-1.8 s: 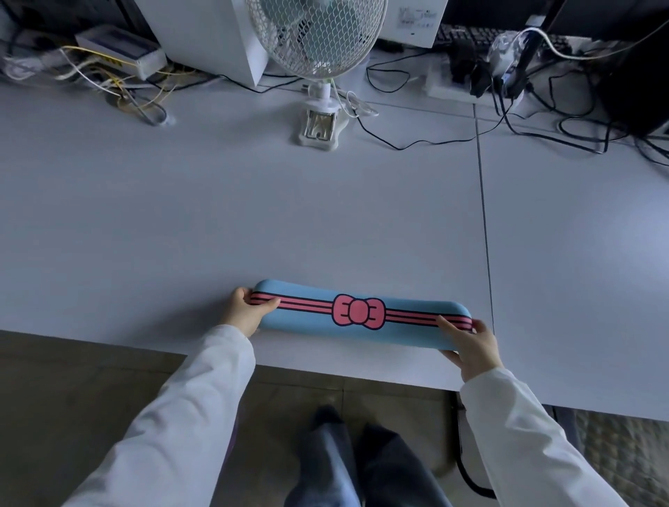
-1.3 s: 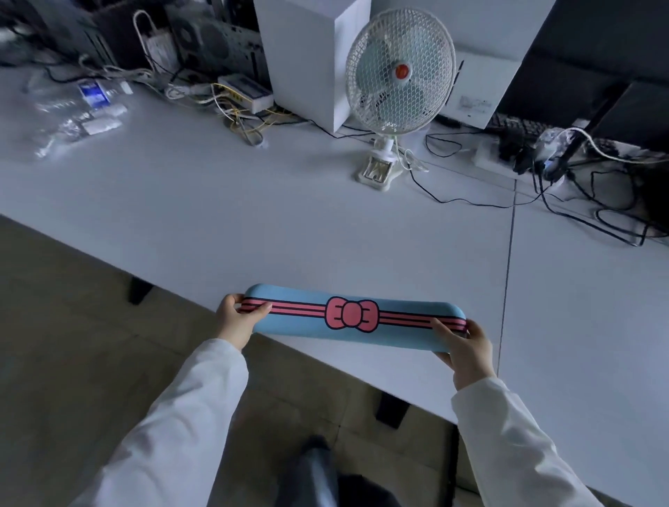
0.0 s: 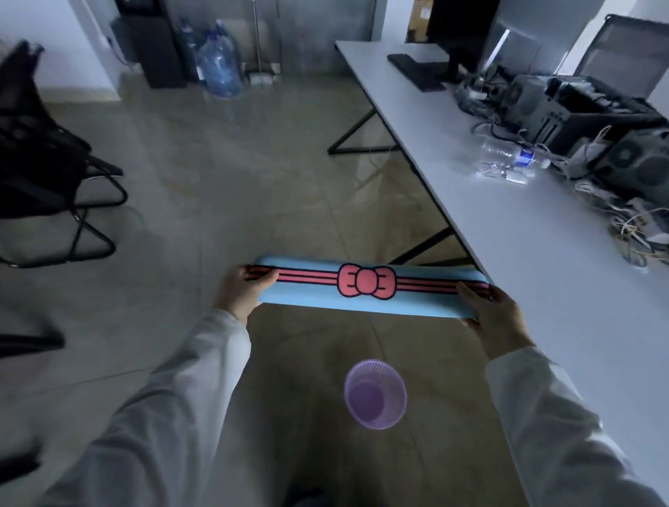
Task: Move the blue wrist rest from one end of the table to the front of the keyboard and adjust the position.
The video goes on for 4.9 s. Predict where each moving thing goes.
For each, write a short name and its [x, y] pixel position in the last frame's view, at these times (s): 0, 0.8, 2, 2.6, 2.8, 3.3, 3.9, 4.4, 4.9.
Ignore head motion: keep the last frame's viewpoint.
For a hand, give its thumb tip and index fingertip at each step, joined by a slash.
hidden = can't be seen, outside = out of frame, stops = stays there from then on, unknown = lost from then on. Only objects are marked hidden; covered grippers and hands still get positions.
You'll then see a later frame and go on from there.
blue wrist rest with pink bow: [368, 286] [295, 165] [296, 68] [329, 49] [336, 42] [342, 39] [366, 45] [377, 60] [376, 70]
left hand: [279, 268]/[276, 268] [225, 160]/[222, 159] [256, 59]/[254, 54] [297, 39]/[295, 35] [309, 26]/[306, 28] [321, 26]/[318, 29] [352, 28]/[349, 36] [374, 46]/[373, 49] [381, 57]/[381, 60]
right hand: [457, 284]/[462, 280] [358, 154]/[364, 157] [339, 69]/[343, 72] [365, 51]/[369, 56] [370, 47]/[375, 54] [370, 42]/[375, 51] [390, 54]/[390, 58] [388, 70]/[386, 72] [376, 81]/[373, 83]

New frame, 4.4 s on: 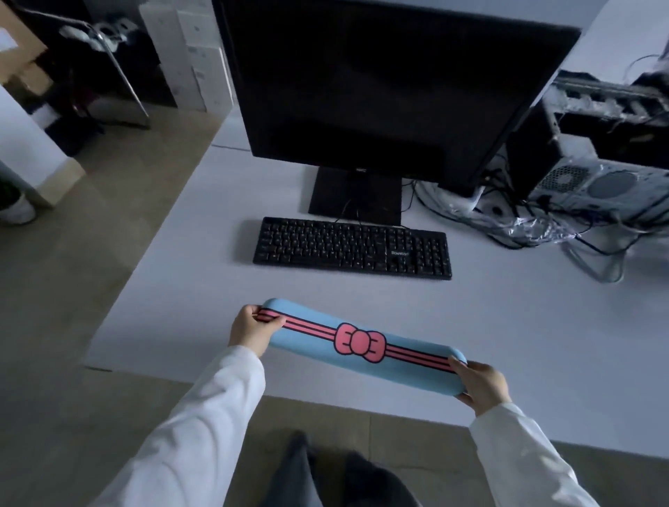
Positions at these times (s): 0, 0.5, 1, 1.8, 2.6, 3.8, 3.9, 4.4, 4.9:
blue wrist rest with pink bow: [360, 346] [358, 349] [358, 352] [363, 327] [359, 306] stops
left hand: [284, 317]/[267, 312] [298, 302]/[288, 297] [298, 301]/[283, 291] [290, 302]/[274, 299] [287, 291]/[272, 291] [352, 289]/[349, 279] [345, 290]/[343, 279] [309, 291]/[309, 278] [262, 309]/[251, 296]
right hand: [448, 358]/[450, 364] [440, 392]/[437, 400] [445, 402]/[459, 419] [448, 342]/[454, 344] [437, 310]/[440, 312] [372, 290]/[380, 277] [378, 292]/[385, 278] [407, 300]/[414, 285] [447, 318]/[463, 307]

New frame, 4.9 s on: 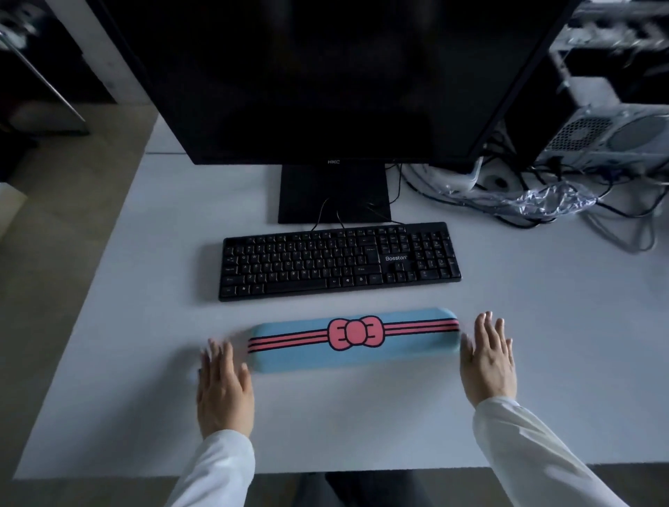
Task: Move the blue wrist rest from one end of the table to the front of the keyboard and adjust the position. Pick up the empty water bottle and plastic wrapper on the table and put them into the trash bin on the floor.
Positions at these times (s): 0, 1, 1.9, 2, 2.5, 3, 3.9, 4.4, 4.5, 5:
left hand: [239, 363]/[224, 345] [633, 363]/[612, 332] outside outside outside outside outside outside outside outside
right hand: [465, 334]/[481, 314] outside outside outside outside outside outside outside outside outside

